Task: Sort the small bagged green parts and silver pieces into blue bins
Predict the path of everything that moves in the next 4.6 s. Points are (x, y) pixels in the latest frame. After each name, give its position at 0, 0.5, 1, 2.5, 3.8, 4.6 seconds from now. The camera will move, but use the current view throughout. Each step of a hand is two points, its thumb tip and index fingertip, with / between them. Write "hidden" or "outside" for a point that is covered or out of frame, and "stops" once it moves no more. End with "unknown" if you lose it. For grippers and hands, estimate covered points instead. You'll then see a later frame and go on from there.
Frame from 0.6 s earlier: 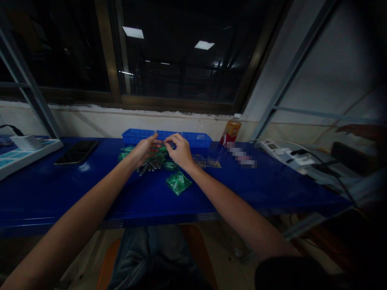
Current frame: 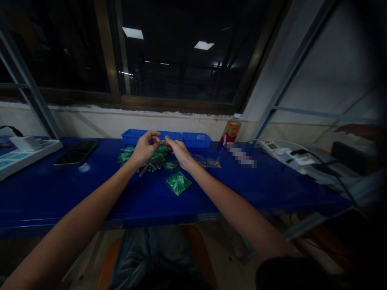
small clear bag of metal pieces: (163, 142) (159, 143) (192, 124) hidden hidden hidden
small clear bag of metal pieces: hidden hidden hidden (169, 154) (168, 146) (174, 148)
left hand: (161, 144)/(161, 135) (160, 140)/(158, 137) (176, 159)/(176, 152) (168, 152)/(169, 154) (169, 146)/(171, 145) (173, 143)/(174, 149)
right hand: (165, 140)/(162, 146) (167, 146)/(161, 144) (189, 127)/(188, 124) (171, 155)/(170, 156) (195, 131)/(190, 137) (178, 148)/(174, 149)

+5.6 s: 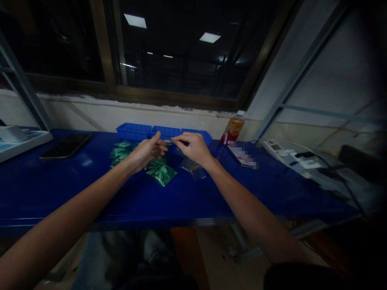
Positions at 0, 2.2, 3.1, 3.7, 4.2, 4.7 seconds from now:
small clear bag of metal pieces: hidden (180, 147) (169, 143) (165, 139) stops
right hand: (176, 140)/(171, 141) (181, 146)/(180, 138) (172, 139)/(170, 145) (172, 141)/(167, 143) (174, 144)/(165, 142) (171, 137)/(166, 145)

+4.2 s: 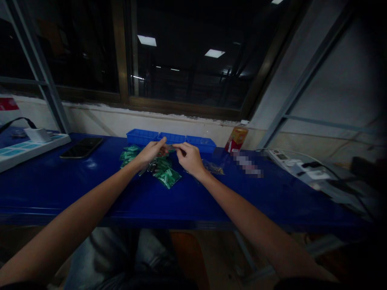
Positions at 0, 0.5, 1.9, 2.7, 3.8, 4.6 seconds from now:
small clear bag of metal pieces: hidden hidden (190, 167) (186, 166) (173, 143) (175, 147)
left hand: (169, 141)/(170, 150) (168, 147)/(171, 147) (185, 177)/(189, 170) (179, 171)/(179, 168) (167, 134)/(174, 149) (174, 149)/(174, 149)
right hand: (179, 149)/(171, 147) (177, 142)/(172, 150) (193, 163)/(192, 162) (187, 160)/(189, 157) (178, 150)/(173, 139) (176, 147)/(171, 149)

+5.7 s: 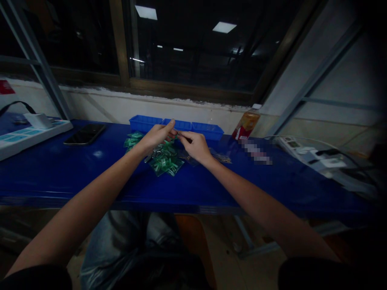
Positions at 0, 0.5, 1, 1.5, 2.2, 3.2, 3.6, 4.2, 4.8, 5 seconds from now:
small clear bag of metal pieces: hidden hidden hidden hidden hidden (183, 146) (182, 147) (192, 139) (175, 128) (175, 129)
left hand: (176, 122)/(177, 135) (177, 136)/(179, 136) (174, 122)/(177, 138) (177, 136)/(180, 133) (175, 129)/(176, 131) (181, 149)/(180, 146) (180, 150)/(180, 148) (180, 147)/(180, 146) (174, 125)/(173, 128) (174, 126)/(173, 128)
right hand: (179, 137)/(174, 135) (184, 127)/(178, 137) (181, 133)/(176, 134) (187, 125)/(179, 136) (180, 137)/(174, 134) (183, 145)/(184, 140) (182, 144)/(186, 138) (192, 135)/(194, 134) (179, 139)/(176, 135) (179, 136)/(179, 137)

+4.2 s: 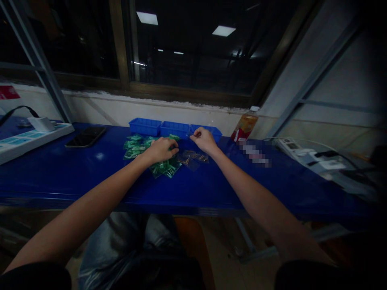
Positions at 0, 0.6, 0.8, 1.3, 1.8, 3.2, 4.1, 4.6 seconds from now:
small clear bag of metal pieces: (190, 141) (173, 130) (173, 132) (176, 129) (173, 131) (174, 138) (176, 135) (172, 134)
left hand: (178, 149)/(178, 148) (171, 128)/(171, 131) (172, 129)/(171, 131) (175, 133)/(174, 135) (171, 132)/(173, 130) (174, 127)/(172, 142) (173, 135)/(177, 134) (169, 132)/(170, 133)
right hand: (190, 137)/(193, 137) (176, 141)/(174, 138) (177, 139)/(176, 140) (179, 135)/(179, 137) (180, 133)/(174, 139) (177, 139)/(173, 140) (180, 135)/(176, 137) (178, 137)/(173, 134)

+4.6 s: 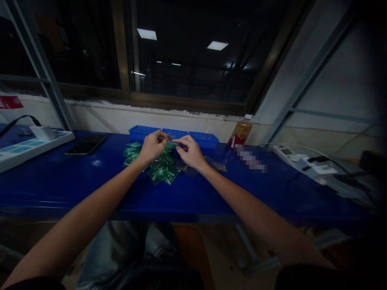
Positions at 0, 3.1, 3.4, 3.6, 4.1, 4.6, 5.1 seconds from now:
small clear bag of metal pieces: hidden (188, 168) (186, 153) (179, 145) (174, 139) (177, 143) (172, 142)
right hand: (177, 144)/(171, 141) (187, 166)/(187, 164) (186, 148)/(183, 147) (186, 144)/(182, 142) (177, 144)/(176, 145) (179, 143)/(175, 145) (179, 144)/(169, 141)

